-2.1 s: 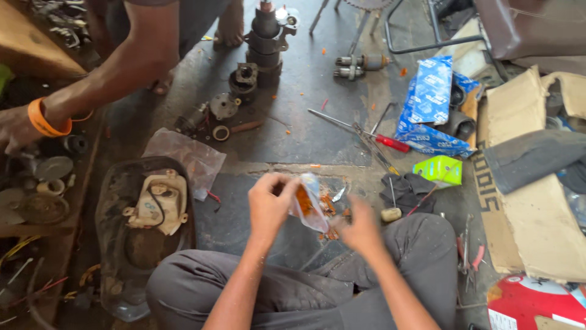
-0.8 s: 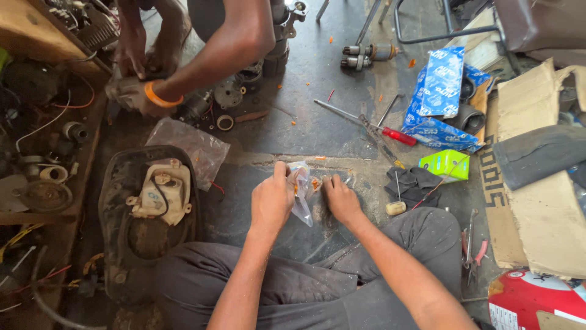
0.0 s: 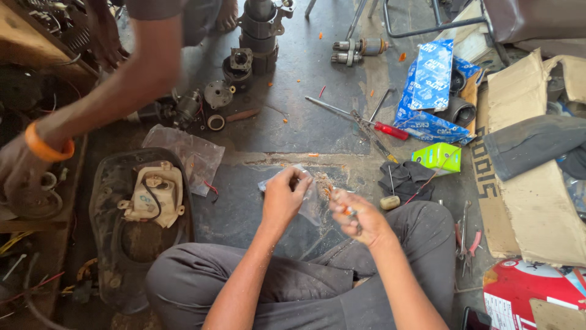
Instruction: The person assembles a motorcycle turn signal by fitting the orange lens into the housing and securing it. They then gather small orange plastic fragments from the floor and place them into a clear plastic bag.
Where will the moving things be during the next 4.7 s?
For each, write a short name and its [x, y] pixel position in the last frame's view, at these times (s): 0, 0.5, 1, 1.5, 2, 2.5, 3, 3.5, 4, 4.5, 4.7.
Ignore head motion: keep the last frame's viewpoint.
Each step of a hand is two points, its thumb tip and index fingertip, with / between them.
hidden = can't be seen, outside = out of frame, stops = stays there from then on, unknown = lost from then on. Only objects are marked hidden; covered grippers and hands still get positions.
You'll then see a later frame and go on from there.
clear plastic bag with orange pieces: [307, 197] [292, 184] [289, 191] [313, 196] [280, 179] [262, 175] [266, 172] [276, 177] [293, 185] [303, 192] [304, 193]
pile of orange plastic fragments: [346, 210] [326, 210] [324, 210] [325, 200] [326, 191] [310, 181] [314, 186] [315, 200] [324, 198] [342, 201] [322, 211]
left hand: [308, 179]/[303, 181] [317, 191]/[314, 189] [323, 199]/[318, 198] [318, 191]/[315, 191] [267, 159]/[268, 159] [250, 149]/[249, 152] [257, 151]/[255, 154] [262, 151]/[260, 153] [287, 163]/[283, 163] [300, 173]/[295, 174] [305, 177]/[299, 177]
right hand: [342, 193]/[338, 198] [325, 197]/[320, 200] [323, 199]/[315, 200] [327, 210]/[315, 195] [334, 201]/[365, 190] [302, 180]/[328, 163] [311, 186]/[311, 173] [330, 206]/[315, 188] [329, 209]/[323, 197] [343, 196]/[340, 189] [324, 203]/[319, 197]

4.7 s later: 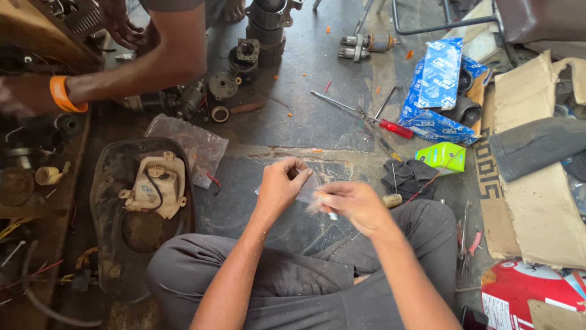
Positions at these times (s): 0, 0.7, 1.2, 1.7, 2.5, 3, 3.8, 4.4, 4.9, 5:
clear plastic bag with orange pieces: [308, 188] [278, 183] [311, 193] [262, 155] [283, 175] [273, 175] [269, 176] [291, 173] stops
pile of orange plastic fragments: [325, 207] [318, 197] [322, 189] [326, 179] [314, 193] [315, 195] [304, 199] [321, 204] stops
left hand: [309, 172]/[304, 172] [318, 189]/[315, 188] [303, 172]/[300, 172] [252, 142]/[252, 145] [277, 156]/[274, 157] [293, 181]/[270, 167] [278, 198]/[271, 202] [279, 175]/[272, 182] [278, 168]/[271, 173] [279, 168]/[272, 174]
right hand: [328, 199]/[322, 193] [319, 196]/[314, 191] [346, 192]/[342, 185] [298, 189]/[333, 175] [319, 213]/[309, 197] [317, 208]/[313, 199] [306, 202]/[304, 194] [339, 186]/[339, 176] [298, 178]/[325, 156] [299, 178]/[317, 157]

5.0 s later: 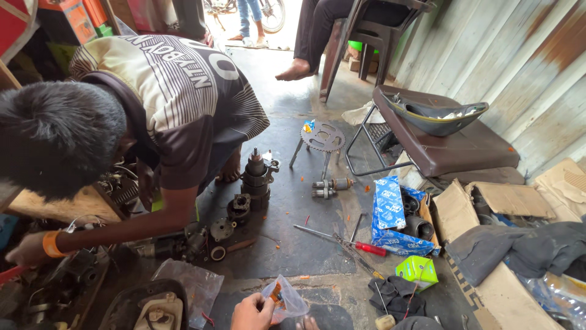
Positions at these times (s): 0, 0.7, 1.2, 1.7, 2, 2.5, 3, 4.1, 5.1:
clear plastic bag with orange pieces: [284, 299] [288, 293] [284, 296] [259, 283] [227, 266] [243, 270] [246, 273] [231, 269] [236, 274]
black cloth rag: [396, 296] [396, 296] [396, 296] [396, 296] [396, 296] [396, 296] [388, 292] [301, 292] [283, 242]
left hand: [270, 300]/[264, 307] [281, 300]/[277, 314] [285, 306]/[277, 317] [242, 281]/[243, 292] [225, 272]/[226, 285] [229, 272]/[232, 284] [231, 274]/[232, 286] [216, 273]/[217, 286] [221, 277]/[220, 287]
right hand: [289, 307]/[303, 283] outside [302, 303]/[301, 297] [326, 311]/[332, 298] outside/[303, 299] outside/[293, 303] [386, 293]/[395, 283] [314, 286]/[302, 274] [289, 247]/[281, 242]

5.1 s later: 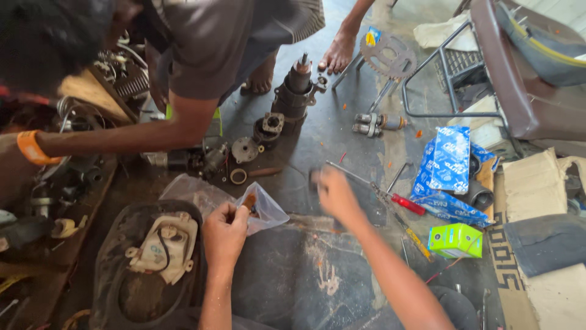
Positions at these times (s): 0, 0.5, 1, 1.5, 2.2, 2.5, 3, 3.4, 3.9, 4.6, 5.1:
clear plastic bag with orange pieces: [259, 208] [269, 208] [267, 210] [267, 206] [273, 208] [273, 208] [274, 210] [275, 210] [272, 210] stops
black cloth rag: [315, 180] [319, 198] [348, 210] [311, 200] [348, 213] [327, 263] [324, 255] [321, 248] [327, 256] [332, 258] [332, 258]
left hand: [242, 209]/[241, 218] [249, 207]/[246, 217] [251, 205]/[248, 215] [248, 203]/[248, 215] [252, 206]/[250, 219] [255, 205]/[250, 218] [256, 206]/[252, 219] [256, 207]/[252, 220] stops
right hand: [320, 186]/[312, 178] [303, 205]/[293, 189] [334, 222]/[329, 204] [314, 206]/[311, 189] [345, 220]/[346, 205] [340, 261]/[336, 252] [336, 253]/[325, 241] [328, 257]/[315, 243] [326, 238]/[322, 221] [533, 18]/[483, 6] [512, 28]/[500, 33]

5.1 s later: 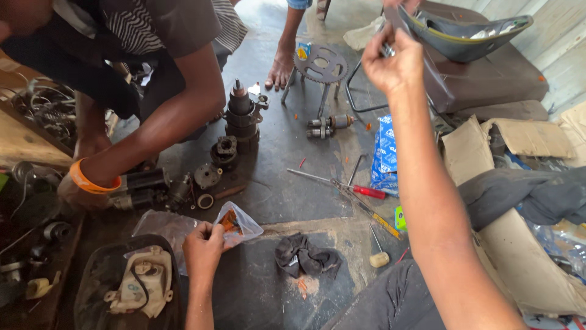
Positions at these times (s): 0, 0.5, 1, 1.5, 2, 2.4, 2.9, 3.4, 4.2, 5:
clear plastic bag with orange pieces: [236, 225] [239, 227] [243, 227] [227, 225] [208, 218] [222, 222] [222, 223] [225, 221] [231, 225] [231, 224]
black cloth rag: [307, 257] [307, 257] [307, 257] [271, 260] [247, 237] [233, 250] [256, 292] [293, 290] [388, 276] [325, 322]
small silver metal parts: [387, 50] [324, 221] hidden hidden hidden hidden [375, 215] stops
left hand: [218, 227]/[220, 238] [221, 229]/[220, 240] [225, 228]/[224, 239] [205, 227]/[208, 235] [191, 226]/[195, 234] [200, 225]/[205, 229] [203, 222]/[204, 230] [203, 222]/[205, 231] [210, 224]/[210, 236] [212, 222]/[211, 232]
right hand: [398, 27]/[387, 33] [315, 223]/[317, 219] [372, 210]/[376, 199] [280, 265]/[276, 249] [256, 250]/[238, 237] [246, 245]/[234, 230] [273, 292]/[254, 285] [313, 306]/[297, 301] [392, 288]/[391, 281] [345, 328]/[335, 322]

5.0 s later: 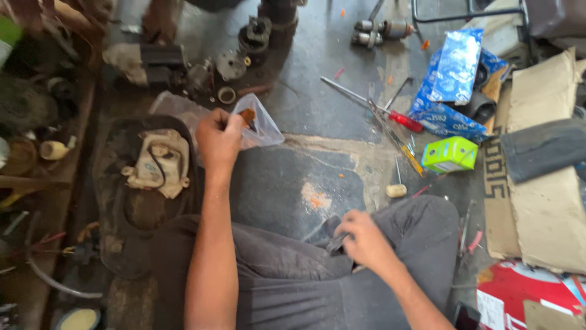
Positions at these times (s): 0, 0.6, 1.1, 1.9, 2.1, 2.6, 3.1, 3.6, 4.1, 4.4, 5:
black cloth rag: [333, 234] [319, 208] [321, 195] [342, 181] [319, 185] [298, 161] [254, 173] [341, 181] [325, 181] [368, 155] [367, 160]
left hand: [235, 117]/[233, 128] [235, 118]/[234, 128] [237, 118]/[235, 129] [239, 116]/[236, 128] [235, 117]/[233, 129] [235, 115]/[233, 128] [223, 114]/[225, 125] [228, 114]/[227, 125] [232, 115]/[232, 127] [234, 115]/[232, 128] [238, 117]/[236, 130]
right hand: [349, 242]/[340, 235] [328, 219]/[318, 200] [332, 204]/[322, 199] [345, 177]/[338, 177] [326, 180]/[319, 177] [299, 173]/[287, 162] [258, 199]/[246, 193] [357, 181]/[349, 165] [336, 185]/[336, 172] [367, 168]/[375, 149] [312, 200]/[321, 181]

